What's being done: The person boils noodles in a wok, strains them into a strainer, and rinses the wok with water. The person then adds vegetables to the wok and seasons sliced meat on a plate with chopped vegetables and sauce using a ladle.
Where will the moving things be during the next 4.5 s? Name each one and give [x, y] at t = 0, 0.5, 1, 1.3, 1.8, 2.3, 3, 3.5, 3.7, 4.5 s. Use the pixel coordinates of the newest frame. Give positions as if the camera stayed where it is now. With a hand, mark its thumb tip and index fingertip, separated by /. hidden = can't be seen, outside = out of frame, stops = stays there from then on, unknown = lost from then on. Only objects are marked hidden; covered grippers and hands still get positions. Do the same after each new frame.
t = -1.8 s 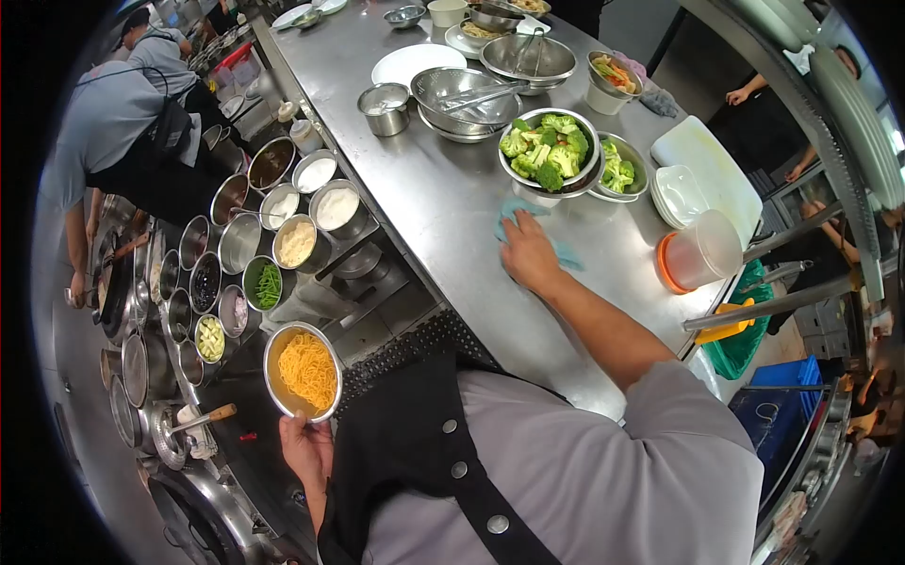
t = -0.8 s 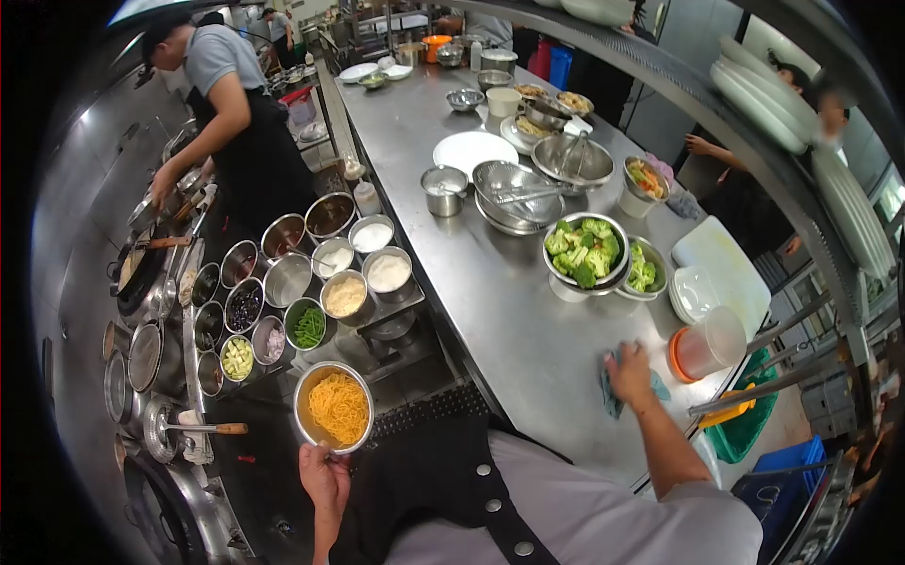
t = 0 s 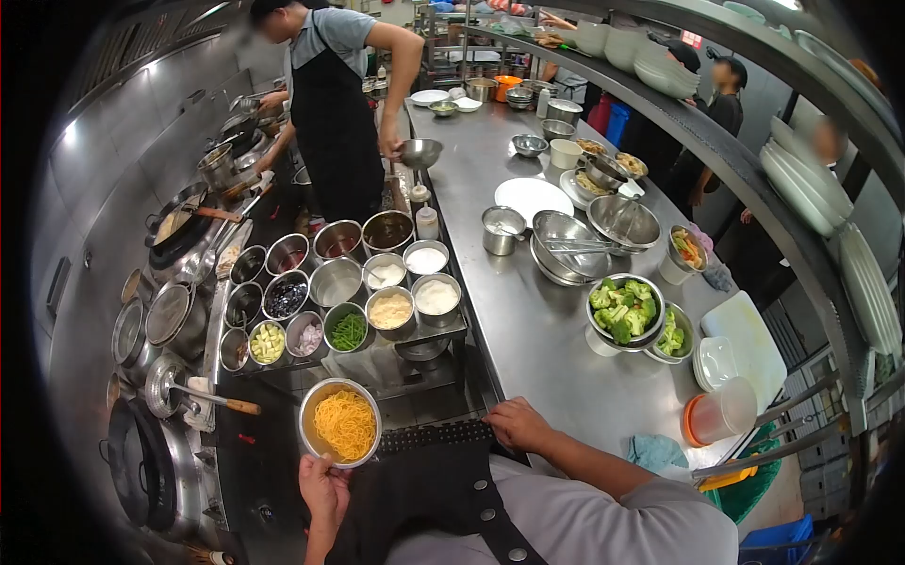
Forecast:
small steel noodle bowl: [341, 422] [320, 446] [277, 485] [227, 520] hidden hidden [144, 509] stops
yellow noodles: [345, 424] [323, 445] [280, 484] [229, 518] [159, 560] hidden [145, 508] stops
long steel ladle with wooden handle: [201, 394] [201, 394] [201, 394] [201, 394] [187, 404] [172, 400] [133, 433] [126, 435] [127, 430] [121, 455]
left hand: [324, 451]/[320, 454] [310, 476]/[307, 480] [277, 513]/[276, 516] [235, 547]/[235, 548] unknown
right hand: [495, 429]/[485, 418] [484, 430]/[477, 423] [430, 448]/[426, 442] [352, 451]/[349, 442] [237, 414]/[245, 412] [215, 417]/[209, 403] [163, 408]/[153, 405] [143, 423]/[141, 422] [150, 437]/[147, 428] [128, 444]/[130, 442]

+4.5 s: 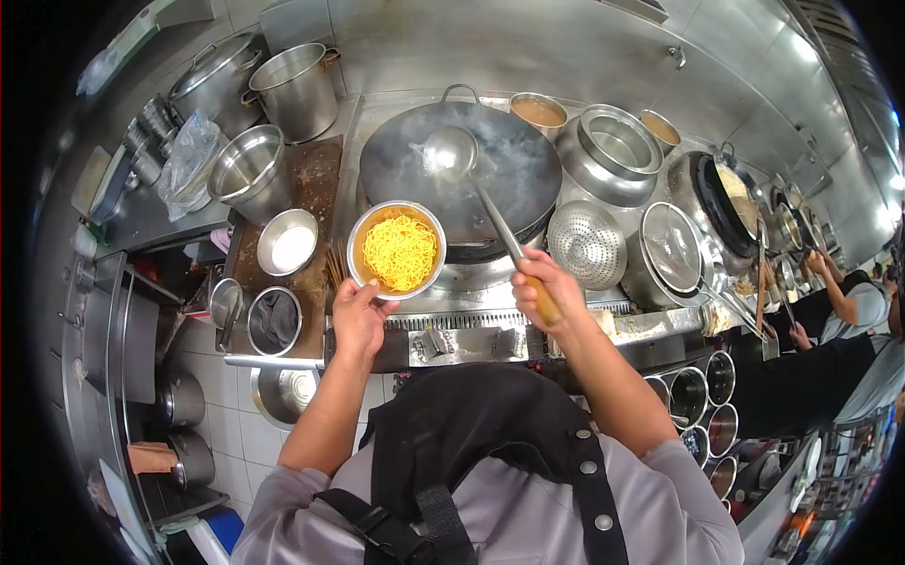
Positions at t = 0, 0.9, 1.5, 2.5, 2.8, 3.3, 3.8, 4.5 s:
small steel noodle bowl: [396, 249] [397, 251] [399, 257] [399, 260] [398, 258] [395, 263] [396, 261] [337, 312]
yellow noodles: [400, 251] [401, 253] [403, 259] [403, 260] [403, 260] [397, 265] [398, 264] [341, 313]
long steel ladle with wooden handle: [491, 212] [497, 209] [657, 172] [646, 146] [627, 79] [624, 218] [661, 216] [616, 90]
left hand: [374, 276]/[371, 278] [373, 277]/[371, 276] [373, 283]/[371, 284] [374, 289]/[371, 287] [373, 287]/[369, 290] [370, 289]/[366, 292] [370, 286]/[367, 284] [319, 342]/[316, 349]
right hand: [525, 259]/[523, 246] [516, 277]/[520, 255] [642, 211]/[654, 197] [656, 137]/[661, 141] [621, 107]/[625, 102] [622, 320]/[636, 292] [640, 303]/[659, 276] [621, 97]/[624, 99]

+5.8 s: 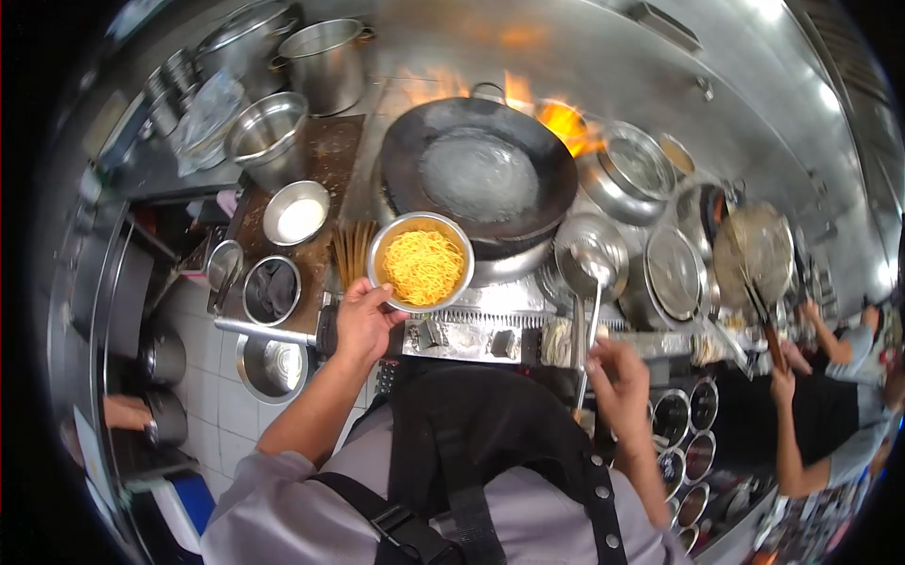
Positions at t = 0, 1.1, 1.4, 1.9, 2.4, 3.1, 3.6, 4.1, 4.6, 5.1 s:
small steel noodle bowl: [420, 261] [362, 266] [294, 250] [291, 243] [266, 265] [229, 258] [234, 242] [283, 242] [387, 161] [438, 147]
yellow noodles: [423, 266] [369, 268] [298, 251] [294, 244] [275, 265] [246, 263] [248, 246] [290, 250] [376, 167] [419, 150]
bamboo wok brush: [352, 257] [352, 257] [352, 257] [352, 257] [352, 257] [484, 303] [375, 276] [359, 280] stops
left hand: [389, 283]/[382, 288] [335, 292]/[329, 300] [277, 280]/[274, 288] [269, 272]/[265, 278] [246, 299]/[245, 307] [212, 291]/[210, 295] [214, 275]/[210, 280] [257, 269]/[253, 272] [347, 182]/[341, 187] [408, 149]/[402, 156]
right hand: [592, 363]/[599, 341] [574, 347]/[592, 309] [565, 380]/[570, 360] [561, 380]/[565, 363] [383, 339]/[387, 294] [522, 322]/[502, 310] [403, 323]/[397, 284] [434, 351]/[439, 334] [596, 489]/[587, 484] [574, 420]/[573, 413]

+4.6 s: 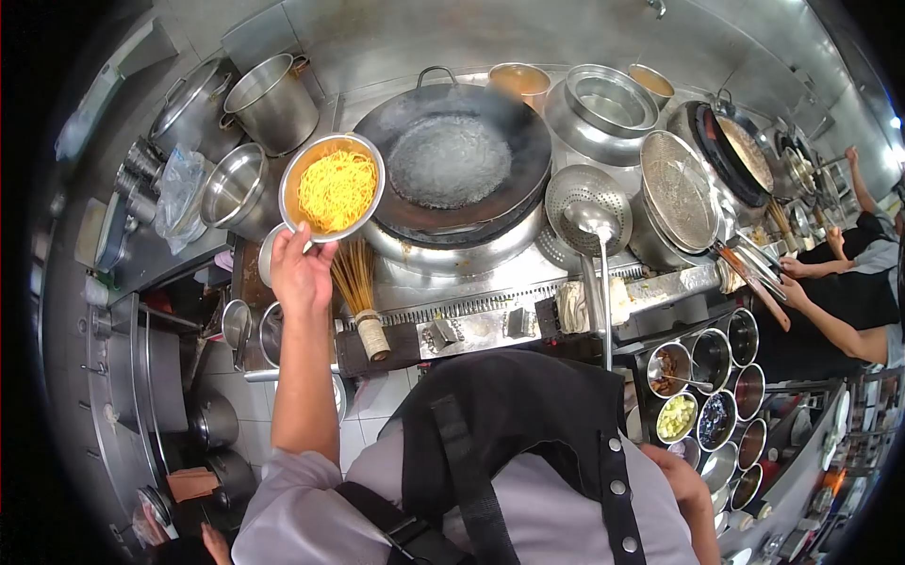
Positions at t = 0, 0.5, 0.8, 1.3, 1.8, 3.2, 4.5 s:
small steel noodle bowl: [332, 186] [383, 153] [418, 139] [406, 30] [376, 86] hidden hidden
yellow noodles: [337, 191] [376, 159] [414, 140] [438, 162] [438, 162] [438, 162] [455, 166]
long steel ladle with wooden handle: [605, 282] [605, 282] [628, 286] [599, 230] [558, 248] outside [507, 187]
left hand: [300, 221]/[298, 227] [354, 165]/[350, 175] [398, 139]/[394, 137] [377, 45]/[381, 36] [345, 100]/[341, 109] outside [423, 369]/[415, 352]
right hand: [637, 459]/[627, 454] [611, 383]/[609, 375] [627, 404]/[635, 387] [630, 368]/[644, 340] [557, 405]/[573, 376] outside [545, 251]/[539, 219]

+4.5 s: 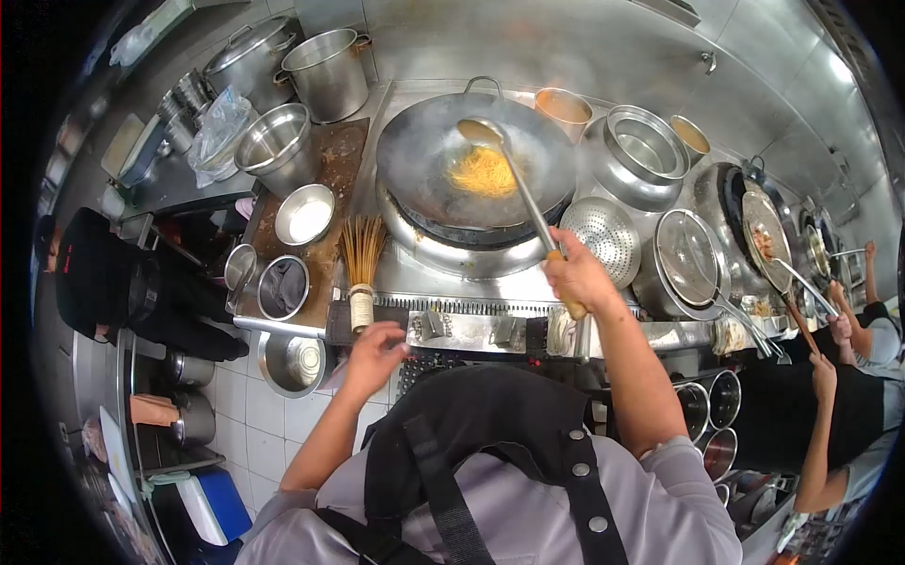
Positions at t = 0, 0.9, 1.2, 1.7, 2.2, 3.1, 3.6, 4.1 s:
long steel ladle with wooden handle: [526, 201] [512, 209] [514, 206] [512, 201] [506, 205] [560, 161] [509, 215] [513, 196]
left hand: [405, 350]/[402, 332] [334, 415]/[334, 396] [366, 370]/[412, 354] [390, 367]/[398, 366] [354, 422]/[353, 420] [416, 296]/[417, 287] [481, 233]/[479, 227] [481, 232]/[478, 228]
right hand: [546, 263]/[548, 234] [522, 268]/[528, 243] [518, 270]/[524, 244] [522, 264]/[525, 241] [517, 271]/[520, 247] [599, 242]/[595, 201] [530, 281]/[530, 260] [508, 257]/[519, 236]

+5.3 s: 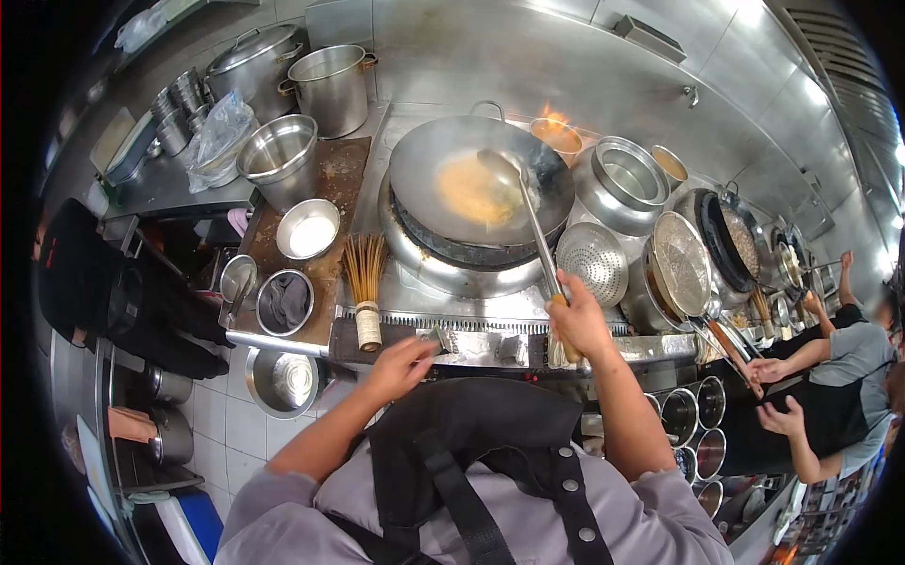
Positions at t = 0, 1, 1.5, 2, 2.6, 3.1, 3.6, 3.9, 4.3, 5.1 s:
yellow noodles: [477, 189] [466, 204] [478, 198] [432, 213] [450, 195] [484, 199] [496, 193] [489, 201] stops
long steel ladle with wooden handle: [534, 229] [536, 236] [546, 233] [531, 235] [522, 225] [517, 226] [521, 230] [567, 232] [544, 268] [548, 276]
dark gray cloth: [286, 302] [286, 302] [286, 302] [286, 302] [286, 290] [305, 331] [387, 366] [394, 370] [413, 366] [412, 364]
left hand: [430, 359]/[432, 341] [372, 410]/[368, 406] [358, 432]/[358, 430] [370, 424]/[365, 416] [300, 295]/[273, 272] [283, 315]/[319, 297] [382, 362]/[404, 321] [393, 360]/[404, 318] [414, 347]/[425, 317] [415, 345]/[421, 325]
right hand: [550, 302]/[556, 274] [563, 300]/[561, 278] [570, 291]/[570, 268] [562, 292]/[560, 271] [536, 278]/[539, 255] [536, 279]/[541, 256] [535, 288]/[536, 267] [566, 322]/[578, 290] [540, 379]/[554, 349] [567, 381]/[579, 346]

